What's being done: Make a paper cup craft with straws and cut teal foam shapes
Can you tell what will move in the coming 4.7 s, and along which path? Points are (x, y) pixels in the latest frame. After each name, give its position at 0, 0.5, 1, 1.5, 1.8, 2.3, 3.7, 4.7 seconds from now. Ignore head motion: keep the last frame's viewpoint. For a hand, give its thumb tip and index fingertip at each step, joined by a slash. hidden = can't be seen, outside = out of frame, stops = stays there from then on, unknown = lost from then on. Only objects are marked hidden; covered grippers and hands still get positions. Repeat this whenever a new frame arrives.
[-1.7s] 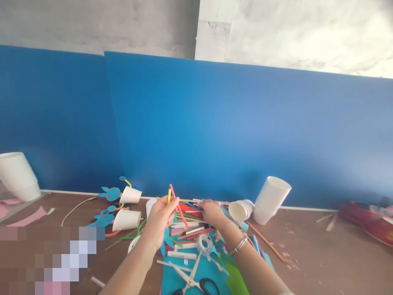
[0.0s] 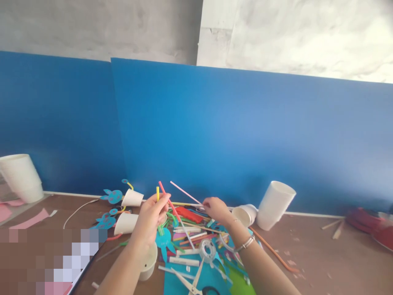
bunch of yellow and red straws: (165, 199) (168, 207) (185, 217) (187, 221) (191, 228) (187, 222) (191, 230) (198, 228)
long pale pink straw: (187, 194) (188, 233) (187, 245) (185, 251) (183, 249) (194, 242) (188, 260) (189, 258)
left hand: (172, 194)/(170, 200) (179, 201)/(181, 204) (193, 208)/(192, 218) (189, 213)/(188, 216) (196, 216)/(194, 223) (193, 209)/(195, 209) (202, 217)/(201, 228) (209, 228)/(207, 231)
right hand: (203, 206)/(202, 207) (197, 266)/(196, 264) (193, 212)/(188, 219) (203, 221)/(198, 223) (189, 239)/(186, 241) (187, 232)/(195, 234) (196, 212)/(190, 204) (204, 206)/(202, 204)

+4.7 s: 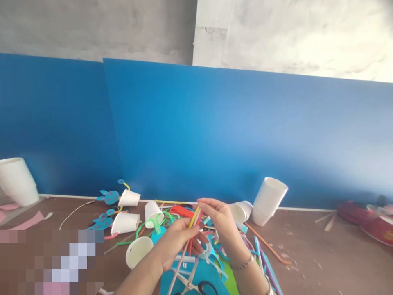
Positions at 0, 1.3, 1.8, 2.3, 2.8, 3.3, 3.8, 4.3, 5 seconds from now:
bunch of yellow and red straws: (193, 225) (195, 225) (189, 227) (187, 224) (185, 221) (187, 221) stops
long pale pink straw: (184, 254) (188, 254) (179, 259) (171, 264) (170, 262) (172, 263) stops
roll of clear tape: (204, 247) (204, 247) (204, 247) (204, 247) (202, 225) (204, 224) (204, 228) stops
left hand: (203, 224)/(202, 227) (206, 233)/(204, 235) (199, 215)/(195, 229) (196, 215)/(194, 229) (200, 221)/(196, 222) (202, 220)/(199, 215) (203, 221)/(201, 219) (204, 221)/(202, 219) (206, 223)/(201, 221)
right hand: (199, 203)/(197, 202) (200, 201)/(198, 200) (193, 209)/(191, 209) (208, 225)/(205, 227) (206, 233)/(205, 233) (209, 226)/(201, 234) (210, 229)/(205, 243) (208, 229)/(213, 243) (212, 231)/(212, 243)

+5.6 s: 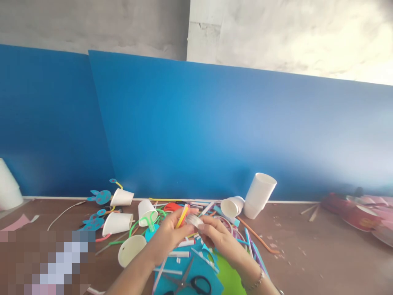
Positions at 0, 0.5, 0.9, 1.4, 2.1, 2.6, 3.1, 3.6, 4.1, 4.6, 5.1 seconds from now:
bunch of yellow and red straws: (181, 220) (180, 217) (183, 219) (181, 217) (182, 224) (178, 219) (181, 222) (186, 220) (190, 222) stops
long pale pink straw: (165, 260) (170, 257) (168, 260) (170, 259) (162, 265) (154, 270) (152, 273) (160, 276) (161, 278) (164, 275) hidden
roll of clear tape: (195, 222) (194, 222) (195, 223) (194, 222) (197, 229) (201, 226) (203, 233) (205, 232) (206, 234) (207, 235) hidden
left hand: (197, 224)/(196, 211) (193, 216)/(192, 214) (200, 220)/(197, 219) (196, 217)/(193, 215) (191, 220)/(190, 227) (194, 218)/(185, 228) (196, 223)/(188, 229) (195, 216)/(195, 229) (199, 219)/(198, 234) (199, 220)/(197, 235) (190, 228)/(195, 234)
right hand: (198, 224)/(200, 236) (202, 230)/(196, 234) (204, 227)/(198, 235) (202, 230)/(194, 232) (192, 235)/(197, 239) (198, 229)/(201, 231) (195, 230)/(189, 236) (200, 219)/(196, 224) (204, 216)/(200, 221) (205, 216)/(201, 221) (199, 223)/(194, 231)

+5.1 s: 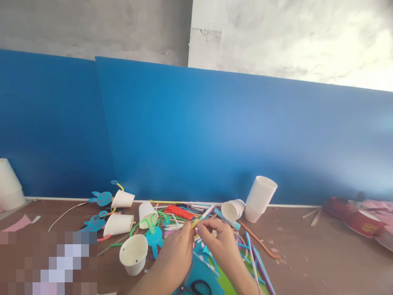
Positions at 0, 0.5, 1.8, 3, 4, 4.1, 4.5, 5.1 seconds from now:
bunch of yellow and red straws: (192, 226) (192, 226) (192, 229) (192, 223) (190, 219) (190, 219) (194, 224) (195, 250)
long pale pink straw: hidden hidden hidden (145, 258) hidden hidden hidden (131, 262)
roll of clear tape: hidden hidden (203, 247) (201, 234) (199, 230) (199, 230) (201, 234) (196, 227)
left hand: (190, 231)/(195, 237) (189, 231)/(194, 234) (193, 228)/(196, 241) (193, 222)/(192, 236) (191, 219)/(190, 231) (190, 219)/(189, 232) (196, 223)/(193, 238) (204, 248)/(197, 267)
right hand: (199, 225)/(195, 234) (197, 223)/(196, 235) (198, 231)/(193, 236) (198, 232)/(195, 217) (199, 235)/(196, 215) (199, 235)/(196, 215) (195, 235)/(190, 220) (206, 222)/(193, 214)

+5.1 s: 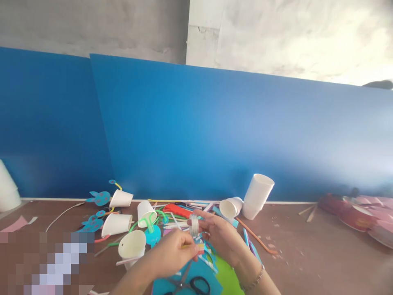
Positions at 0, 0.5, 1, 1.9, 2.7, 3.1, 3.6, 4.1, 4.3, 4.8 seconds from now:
bunch of yellow and red straws: (194, 247) (194, 246) (188, 223) (187, 219) (196, 240) (196, 243) (187, 224) (187, 221) (184, 218) (180, 236)
long pale pink straw: (130, 261) (125, 265) hidden hidden hidden (123, 280) (127, 272) (131, 265) (132, 261) (125, 248)
roll of clear tape: (195, 225) (195, 221) (195, 231) (198, 230) (193, 227) (193, 223) (197, 229) (196, 235) (197, 233) (187, 239)
left hand: (202, 246)/(196, 264) (202, 244)/(196, 265) (195, 220)/(191, 236) (192, 215)/(190, 228) (205, 237)/(193, 242) (205, 242)/(199, 241) (196, 222)/(193, 230) (195, 217)/(192, 228) (189, 215)/(187, 228) (182, 234)/(179, 248)
right hand: (204, 220)/(192, 212) (206, 221)/(196, 207) (194, 237)/(193, 218) (196, 236)/(197, 229) (205, 224)/(192, 213) (203, 222)/(195, 208) (197, 238)/(194, 217) (196, 243)/(195, 228) (195, 239)/(195, 226) outside/(185, 281)

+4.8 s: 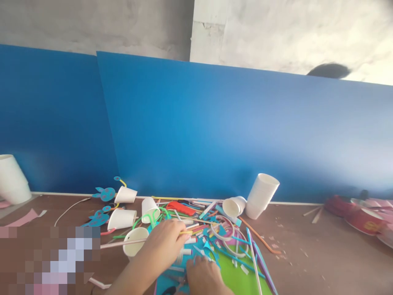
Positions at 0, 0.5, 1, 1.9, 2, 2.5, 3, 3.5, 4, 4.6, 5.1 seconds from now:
bunch of yellow and red straws: (184, 233) (177, 224) (177, 225) (184, 232) (185, 232) (185, 232) (186, 232) (186, 229) (185, 231) (185, 221) (180, 228)
long pale pink straw: (130, 243) (127, 234) (127, 224) hidden hidden hidden hidden hidden hidden (144, 229) (178, 256)
roll of clear tape: (191, 236) (179, 242) (177, 245) (181, 253) (184, 254) (185, 253) (188, 254) (188, 249) (184, 253) (188, 248) (188, 248)
black-handled scissors: (181, 282) (174, 282) (186, 270) (203, 245) (203, 246) (205, 247) (207, 248) (209, 247) (208, 246) (204, 244) (203, 239)
white paper cup with punched holes: (135, 243) (132, 242) (90, 253) stops
left hand: (186, 232)/(183, 245) (180, 224)/(181, 229) (181, 224)/(181, 232) (189, 232)/(189, 238) (189, 232)/(189, 239) (190, 232)/(190, 239) (194, 231)/(192, 239) (192, 229)/(191, 236) (192, 230)/(190, 238) (192, 221)/(191, 225) (186, 209)/(186, 209)
right hand: outside/(188, 276) (185, 271)/(185, 269) (202, 268)/(194, 266) (216, 254)/(205, 252) (218, 256)/(211, 258) (221, 259)/(213, 262) (222, 263)/(212, 262) (223, 272)/(213, 250) (218, 262)/(213, 259) (215, 262)/(210, 249) (212, 260)/(207, 249)

